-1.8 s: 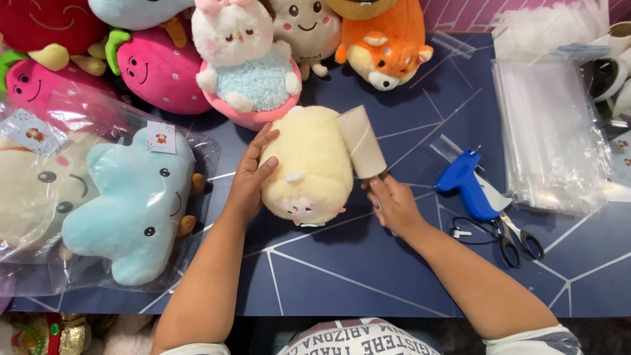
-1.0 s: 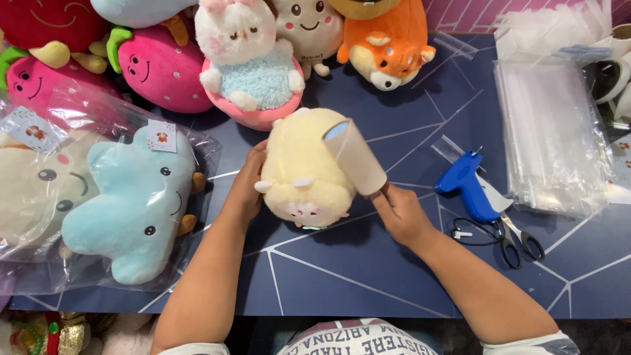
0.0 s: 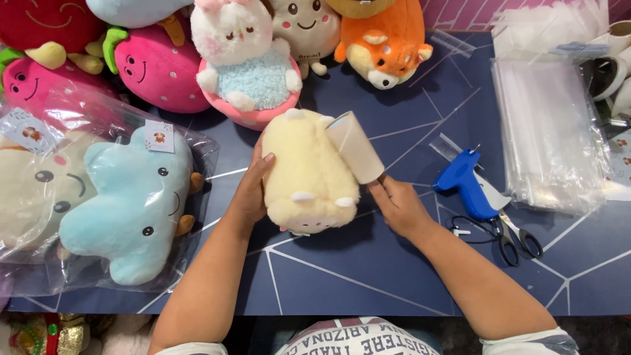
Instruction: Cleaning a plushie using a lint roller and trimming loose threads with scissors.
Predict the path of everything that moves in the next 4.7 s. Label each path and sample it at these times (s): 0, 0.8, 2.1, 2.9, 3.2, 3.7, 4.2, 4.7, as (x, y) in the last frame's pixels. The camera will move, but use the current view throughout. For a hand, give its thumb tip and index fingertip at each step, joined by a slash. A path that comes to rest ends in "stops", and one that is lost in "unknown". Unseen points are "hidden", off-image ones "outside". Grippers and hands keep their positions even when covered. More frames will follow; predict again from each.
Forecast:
cream sheep plushie with blue flower: (309, 172) (308, 173) (316, 179) (319, 177) (316, 173) (317, 170) (317, 170) (322, 168)
lint roller with light blue handle: (356, 149) (342, 175) (360, 142) (365, 141) (358, 166) (364, 141) (366, 138) (371, 133)
left hand: (272, 151)/(266, 125) (279, 154)/(267, 124) (288, 162)/(272, 125) (291, 163)/(275, 126) (286, 153)/(284, 130) (295, 161)/(274, 124) (292, 157)/(273, 127) (290, 163)/(276, 121)
right hand: (372, 173)/(374, 196) (365, 199)/(364, 206) (383, 167)/(378, 195) (378, 175)/(365, 194) (378, 185)/(379, 196) (372, 177)/(363, 199) (383, 166)/(380, 190) (387, 167)/(383, 190)

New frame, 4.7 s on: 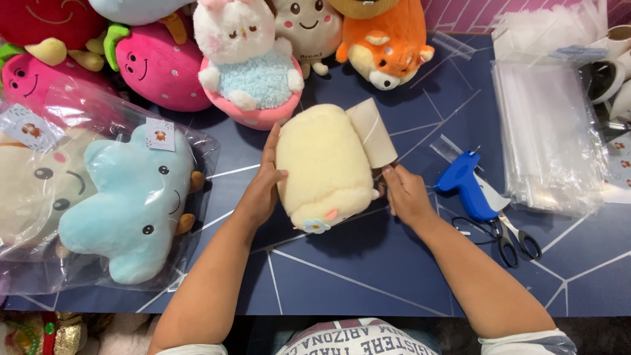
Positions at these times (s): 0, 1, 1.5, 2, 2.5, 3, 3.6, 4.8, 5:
cream sheep plushie with blue flower: (324, 168) (325, 169) (318, 165) (320, 165) (337, 171) stops
lint roller with light blue handle: (373, 134) (370, 147) (359, 155) (352, 165) (347, 160) (334, 150) (342, 117) (368, 173) (402, 130)
left hand: (292, 163)/(278, 120) (298, 166)/(273, 128) (303, 168)/(276, 124) (308, 171)/(284, 125) (309, 175)/(299, 134) (312, 175)/(297, 136) (312, 172)/(303, 134) (305, 165)/(303, 134) (294, 155)/(302, 136)
right hand: (389, 167)/(384, 190) (388, 175)/(386, 187) (380, 181)/(380, 188) (383, 191)/(381, 184) (394, 157)/(407, 179) (389, 142)/(414, 158) (385, 123)/(403, 139) (408, 175)/(408, 201) (431, 157)/(415, 184)

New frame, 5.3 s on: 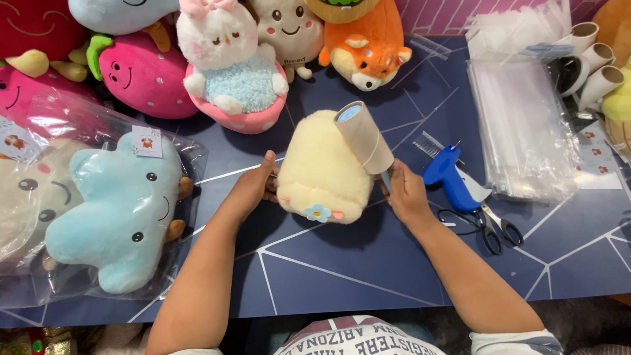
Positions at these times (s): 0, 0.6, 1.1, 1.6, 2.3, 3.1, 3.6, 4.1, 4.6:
cream sheep plushie with blue flower: (325, 168) (312, 149) (323, 155) (326, 158) (327, 155) (327, 154) (356, 193) (338, 197) (327, 174)
lint roller with light blue handle: (365, 139) (363, 149) (362, 149) (353, 162) (356, 150) (380, 122) (415, 115) (371, 131) (368, 133)
left hand: (273, 149)/(289, 175) (296, 179)/(287, 143) (305, 188)/(301, 148) (309, 189)/(307, 148) (307, 186)/(306, 146) (286, 168)/(288, 138) (315, 222)/(278, 188) (322, 230)/(296, 170) (326, 216)/(286, 159)
right hand: (399, 157)/(382, 185) (395, 165)/(388, 190) (398, 160)/(399, 186) (395, 165)/(400, 191) (393, 159)/(400, 184) (394, 157)/(374, 174) (416, 159)/(388, 175) (383, 168)/(386, 160) (396, 176)/(400, 166)

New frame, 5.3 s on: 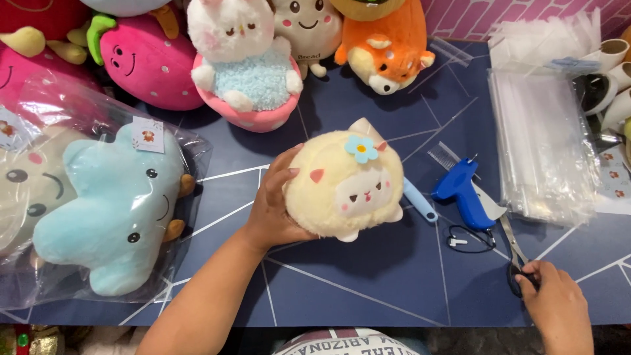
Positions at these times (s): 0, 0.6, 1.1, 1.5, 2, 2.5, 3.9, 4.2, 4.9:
black-handled scissors: (516, 252) (478, 295) (385, 260) (383, 261) (385, 261) (382, 257) (381, 259) (378, 254) (474, 236)
left hand: (326, 235)/(298, 173) (341, 231)/(323, 190) (344, 226)/(327, 198) (345, 229)/(326, 198) (344, 231)/(326, 198) (345, 229)/(327, 200) (343, 227)/(330, 202) (346, 231)/(331, 203) (335, 231)/(310, 190)
right hand: (520, 278)/(527, 273) (473, 324)/(473, 284) (386, 282)/(402, 260) (385, 283)/(398, 260) (388, 279)/(400, 260) (388, 281)/(400, 257) (386, 284)/(399, 260) (382, 280)/(396, 257) (441, 262)/(475, 230)

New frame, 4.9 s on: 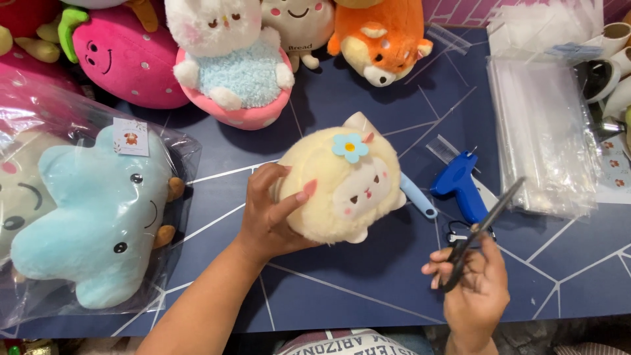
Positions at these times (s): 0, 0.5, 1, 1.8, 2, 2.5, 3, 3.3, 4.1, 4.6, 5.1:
cream sheep plushie with blue flower: (339, 184) (336, 194) (340, 200) (349, 209) (350, 209) (350, 210) (350, 211) (356, 210) (360, 212) (356, 209) (328, 176)
black-handled scissors: (477, 235) (479, 236) (480, 252) (393, 294) (391, 291) (412, 292) (413, 274) (487, 241) (485, 224) (477, 228) (494, 152)
left hand: (333, 234)/(306, 193) (314, 245)/(309, 194) (324, 244)/(319, 200) (348, 236)/(345, 238) (351, 236)/(345, 240) (345, 243)/(345, 236) (345, 234)/(345, 236) (362, 234)/(367, 237) (361, 250)/(373, 240) (351, 258)/(359, 229) (317, 218)/(298, 171)
right hand: (443, 262)/(478, 228) (459, 274)/(450, 229) (454, 286)/(454, 239) (420, 330)/(371, 305) (418, 325)/(371, 302) (437, 328)/(385, 300) (429, 315)/(387, 278) (422, 256)/(448, 227) (420, 236)/(444, 219) (416, 235)/(444, 224) (450, 166)/(464, 156)

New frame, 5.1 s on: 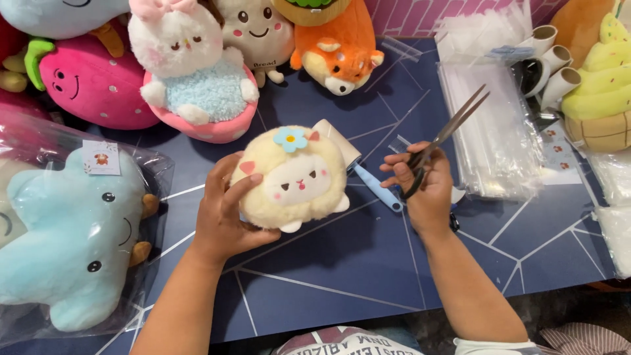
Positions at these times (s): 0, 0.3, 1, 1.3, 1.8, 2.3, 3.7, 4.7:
cream sheep plushie with blue flower: (290, 178) (298, 184) (294, 185) (294, 184) (306, 184) (293, 169) (304, 202) (302, 193)
black-handled scissors: (436, 144) (400, 174) (386, 185) (387, 188) (391, 210) (416, 181) (378, 172) (424, 179)
left hand: (285, 219)/(259, 174) (298, 238)/(267, 188) (297, 221)/(255, 194) (251, 216)/(255, 188) (312, 241)/(278, 189) (281, 214)/(255, 171) (252, 205)/(259, 204) (254, 205)/(268, 173)
right hand: (400, 161)/(413, 151) (365, 190)/(375, 175) (353, 201)/(363, 181) (349, 203)/(363, 182) (346, 208)/(371, 196) (367, 187)/(386, 179) (359, 202)/(360, 183) (379, 189)/(394, 171)

